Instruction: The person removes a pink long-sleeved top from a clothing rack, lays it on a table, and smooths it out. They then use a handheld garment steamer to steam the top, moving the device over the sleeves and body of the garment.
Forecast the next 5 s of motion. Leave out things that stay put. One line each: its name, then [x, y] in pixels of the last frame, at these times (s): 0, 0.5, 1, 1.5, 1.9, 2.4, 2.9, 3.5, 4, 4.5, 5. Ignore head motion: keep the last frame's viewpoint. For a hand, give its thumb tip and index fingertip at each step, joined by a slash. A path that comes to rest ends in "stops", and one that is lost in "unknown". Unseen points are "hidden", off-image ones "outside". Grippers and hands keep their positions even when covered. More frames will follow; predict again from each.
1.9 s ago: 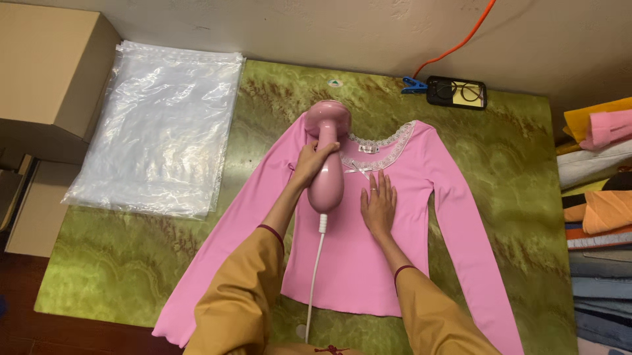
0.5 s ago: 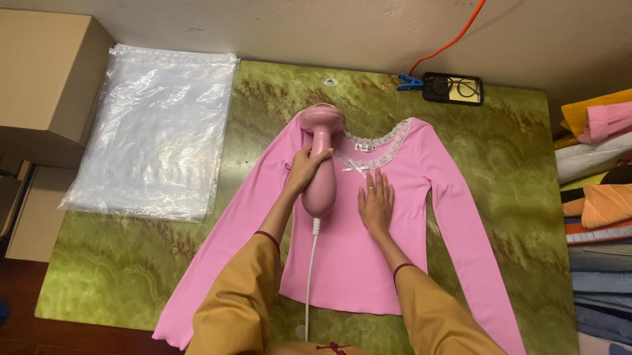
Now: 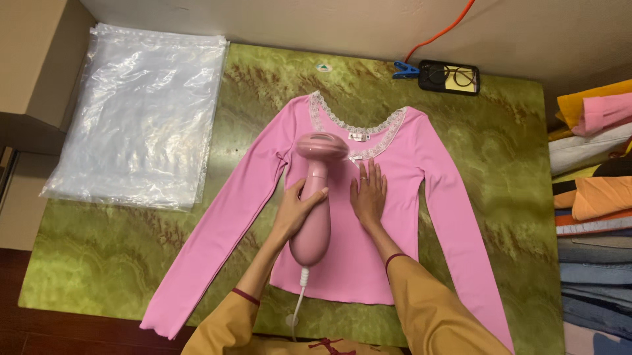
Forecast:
pink handheld garment steamer: [314, 200] [320, 227] [315, 199] [324, 264] [321, 219] [323, 252] [335, 236] [327, 234] [354, 240] [335, 208] [260, 192]
left hand: [328, 191]/[319, 182] [335, 220]/[323, 210] [327, 190]/[317, 184] [340, 261]/[328, 249] [332, 211]/[322, 205] [339, 248]/[329, 236] [350, 230]/[337, 220] [342, 229]/[332, 218] [373, 234]/[357, 225] [346, 197]/[337, 193] [270, 181]/[267, 175]
right hand: [354, 181]/[361, 165] [353, 182]/[361, 166] [367, 192]/[373, 173] [371, 210]/[378, 195] [370, 210]/[376, 195] [370, 211]/[377, 195] [371, 210]/[378, 194] [371, 210]/[377, 194] [376, 211]/[379, 195] [375, 208]/[378, 192] [344, 202]/[345, 186]

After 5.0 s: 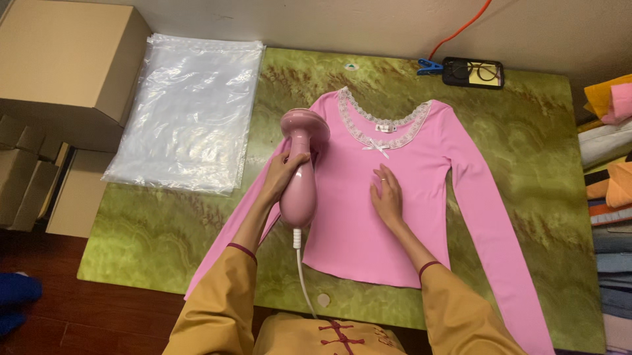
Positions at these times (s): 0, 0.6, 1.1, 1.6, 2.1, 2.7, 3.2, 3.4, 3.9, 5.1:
pink handheld garment steamer: [299, 169] [278, 153] [242, 151] [236, 159] [244, 156] [258, 168] [275, 144] [283, 144] [299, 117] [250, 198]
pink long-sleeved top: [373, 202] [373, 202] [379, 197] [374, 196] [392, 184] stops
left hand: [309, 156]/[305, 155] [287, 139]/[287, 139] [247, 137]/[251, 140] [241, 145]/[246, 147] [249, 139]/[255, 140] [267, 158]/[265, 160] [285, 132]/[284, 134] [294, 130]/[292, 133] [309, 102]/[303, 108] [261, 187]/[260, 186]
right hand: [374, 186]/[375, 171] [320, 146]/[325, 129] [278, 185]/[272, 157] [264, 151]/[270, 142] [308, 145]/[316, 113] [311, 149]/[315, 113] [330, 130]/[329, 112] [331, 131]/[335, 104] [330, 132]/[334, 108] [319, 139]/[316, 128]

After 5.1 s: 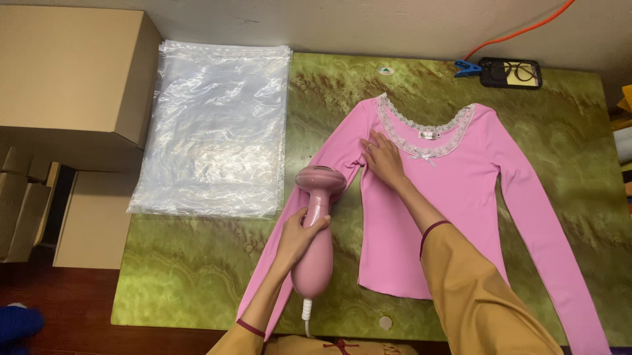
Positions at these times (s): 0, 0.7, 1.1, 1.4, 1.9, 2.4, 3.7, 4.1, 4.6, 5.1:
pink handheld garment steamer: [315, 231] [313, 240] [300, 256] [306, 244] [310, 249] [278, 298] [252, 331] [247, 334] outside outside
left hand: [329, 219]/[320, 215] [329, 232]/[321, 224] [316, 245]/[308, 235] [322, 236]/[317, 224] [329, 244]/[323, 230] [298, 293]/[293, 279] [267, 329]/[265, 314] [260, 338]/[261, 323] outside outside
right hand: [364, 154]/[360, 141] [359, 170]/[356, 158] [339, 189]/[333, 178] [350, 187]/[344, 176] [357, 177]/[344, 171] [354, 179]/[341, 170] [324, 253]/[315, 240] [331, 258]/[313, 229] [317, 271]/[298, 248] [315, 281]/[294, 258]

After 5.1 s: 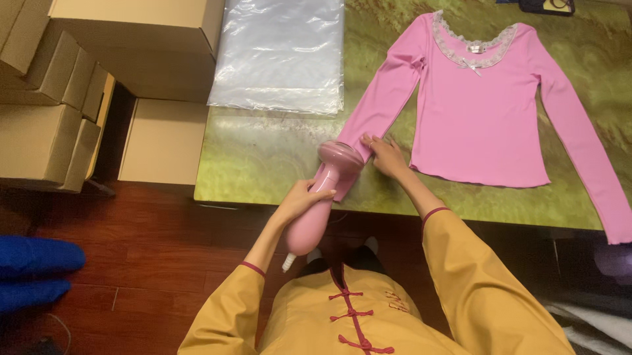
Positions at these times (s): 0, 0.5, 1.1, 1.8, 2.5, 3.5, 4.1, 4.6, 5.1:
pink handheld garment steamer: [318, 199] [305, 204] [302, 216] [321, 205] [297, 195] [474, 127] [476, 141] [484, 118] [518, 87]
left hand: [333, 195]/[328, 194] [321, 203]/[318, 197] [318, 215]/[316, 211] [336, 204]/[333, 197] [313, 193]/[311, 188] [498, 113]/[474, 120] [499, 128]/[472, 134] [508, 104]/[481, 111] [541, 67]/[515, 82]
right hand: [381, 158]/[362, 140] [378, 159]/[359, 142] [380, 162]/[361, 143] [373, 160]/[359, 142] [384, 154]/[374, 139] [471, 162]/[483, 147] [472, 160]/[481, 145] [485, 158]/[491, 137] [514, 100]/[522, 93]

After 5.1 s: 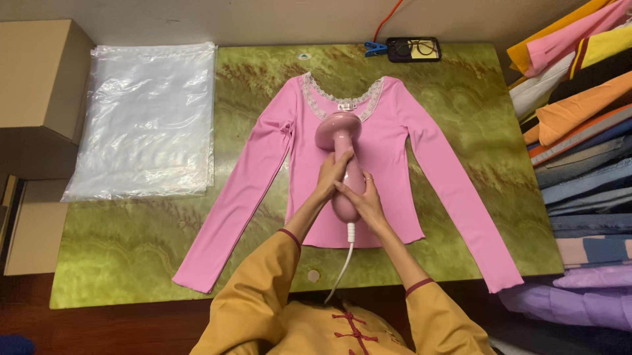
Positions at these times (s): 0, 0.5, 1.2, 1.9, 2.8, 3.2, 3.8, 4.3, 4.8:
pink handheld garment steamer: [345, 167] [371, 193] [374, 149] [390, 146] [409, 206] [379, 186] [389, 234] [387, 254] [393, 295]
left hand: [354, 150]/[347, 158] [334, 159]/[328, 142] [335, 161]/[327, 144] [347, 145]/[344, 130] [346, 150]/[343, 135] [332, 180]/[331, 165] [336, 196]/[334, 181] [329, 213]/[330, 197] [330, 212]/[329, 196]
right hand: [334, 184]/[357, 167] [358, 213]/[380, 193] [366, 163]/[381, 150] [382, 160]/[397, 150] [403, 225]/[415, 205] [375, 205]/[386, 183] [386, 257]/[396, 230] [381, 277]/[394, 248] [387, 317]/[400, 287]

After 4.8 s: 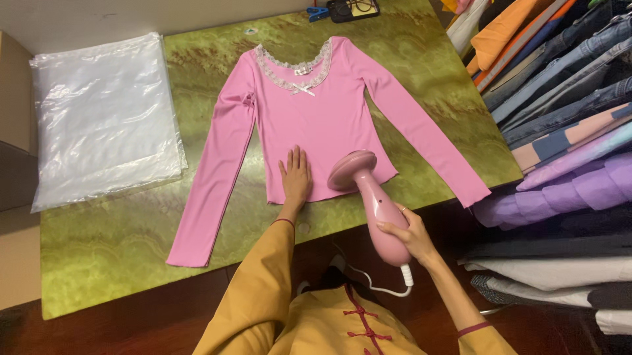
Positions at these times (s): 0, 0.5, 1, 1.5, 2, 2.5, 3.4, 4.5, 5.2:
pink handheld garment steamer: [377, 209] [373, 207] [377, 205] [378, 211] [405, 216] [389, 156] [409, 175] [420, 192] [344, 173]
pink long-sleeved top: [318, 132] [318, 132] [323, 137] [323, 138] [324, 141] [331, 137] stops
left hand: [308, 165]/[304, 151] [312, 181]/[307, 166] [315, 189]/[310, 175] [325, 164]/[319, 149] [325, 165]/[318, 151] [337, 131]/[338, 126] [347, 129]/[350, 128] [319, 163]/[307, 152] [290, 174]/[277, 166]
right hand: [375, 226]/[382, 203] [369, 227]/[379, 204] [374, 226]/[381, 204] [379, 231]/[384, 205] [409, 232]/[410, 207] [388, 171]/[393, 152] [416, 195]/[413, 171] [430, 210]/[422, 188] [346, 191]/[349, 167]

